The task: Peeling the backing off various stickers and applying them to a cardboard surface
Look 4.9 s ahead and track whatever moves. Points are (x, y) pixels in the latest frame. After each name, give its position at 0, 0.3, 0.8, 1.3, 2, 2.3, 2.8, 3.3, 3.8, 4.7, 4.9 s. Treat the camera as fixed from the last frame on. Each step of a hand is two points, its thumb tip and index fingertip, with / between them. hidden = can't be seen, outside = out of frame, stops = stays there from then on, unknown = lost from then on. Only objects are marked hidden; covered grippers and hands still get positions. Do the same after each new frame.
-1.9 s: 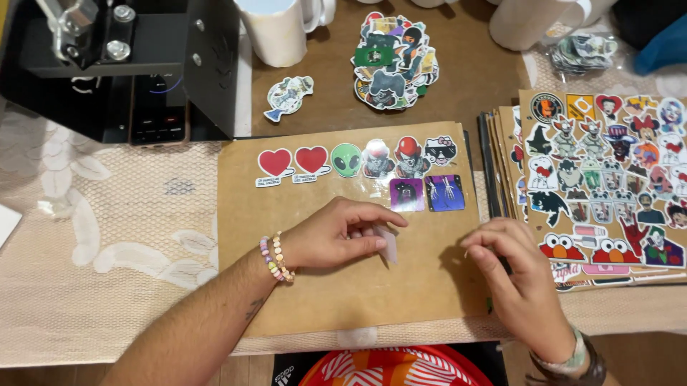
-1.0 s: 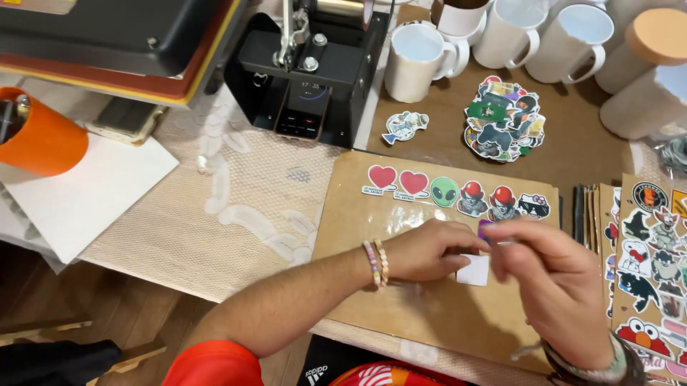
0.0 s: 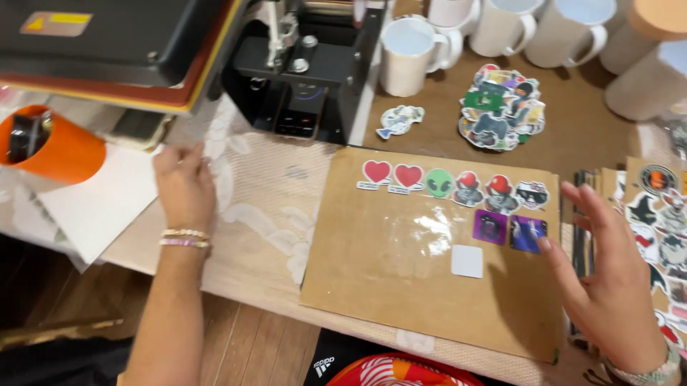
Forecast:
square sticker with dark print and white back: (466, 261) (466, 261) (468, 266) (515, 85) (519, 89) stops
left hand: (202, 163)/(203, 144) (196, 163)/(199, 141) (227, 153)/(229, 151) (425, 174)/(434, 172) (423, 190)/(422, 189) (286, 145)/(284, 141) (177, 128)/(187, 115) (194, 132)/(196, 126) (191, 156)/(210, 148) (493, 265)/(509, 180) (488, 279)/(505, 175)
right hand: (547, 243)/(579, 184) (500, 282)/(490, 251) (471, 274)/(473, 267) (526, 95)/(514, 88) (495, 191)/(492, 173) (568, 199)/(568, 180) (540, 244)/(532, 217) (536, 246)/(528, 224) (526, 236)/(518, 218) (499, 256)/(498, 214) (501, 243)/(504, 218)

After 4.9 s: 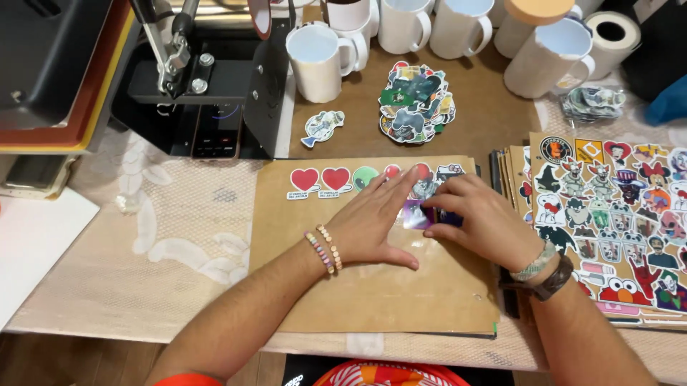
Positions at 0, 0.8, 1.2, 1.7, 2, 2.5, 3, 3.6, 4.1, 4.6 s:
purple square sticker: (416, 214) (417, 201) (359, 186) (398, 129) (414, 104) stops
blue square skeleton-hand sticker: (450, 218) (450, 218) (450, 218) (450, 218) (450, 218) (450, 218) (450, 218) (450, 218) (442, 204) (434, 217)
left hand: (417, 273)/(416, 170) (415, 216)/(411, 172) (344, 188)/(354, 188) (417, 101)/(417, 100) (411, 182)/(421, 133) (401, 262)/(381, 163) (391, 254)/(369, 158) (390, 255)/(377, 164) (393, 267)/(402, 189) (388, 233)/(398, 189)
right hand: (427, 235)/(427, 210) (436, 196)/(435, 203) (421, 221)/(423, 207) (423, 216)/(426, 212) (424, 214)/(430, 210) (450, 181)/(447, 181) (385, 213)/(390, 210) (445, 213)/(451, 166) (448, 216)/(444, 193) (460, 215)/(483, 169)

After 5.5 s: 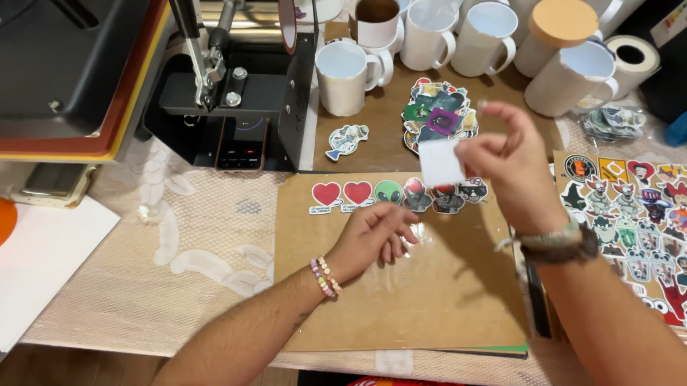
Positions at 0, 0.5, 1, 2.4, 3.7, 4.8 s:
blue square skeleton-hand sticker: (441, 162) (419, 186) (455, 113) stops
Hello Kitty with sunglasses sticker: (473, 191) (473, 191) (473, 191) (473, 191) (474, 191) (491, 163)
left hand: (402, 212)/(415, 222) (409, 226)/(417, 228) (425, 263)/(431, 260) (431, 277)/(434, 272) (432, 293)/(448, 258) (430, 293)/(444, 261)
right hand: (459, 149)/(480, 113) (436, 176)/(452, 138) (483, 138)/(500, 94) (533, 217)/(529, 214) (472, 206)/(481, 145) (501, 158)/(524, 126)

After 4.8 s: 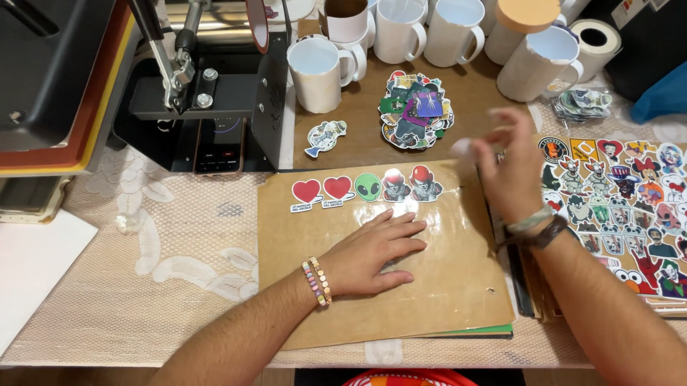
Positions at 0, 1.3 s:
Hello Kitty with sunglasses sticker: (464, 149) (407, 107)
left hand: (413, 279)/(425, 247) (406, 247)/(407, 246)
right hand: (473, 144)/(492, 111) (454, 184)/(457, 135)

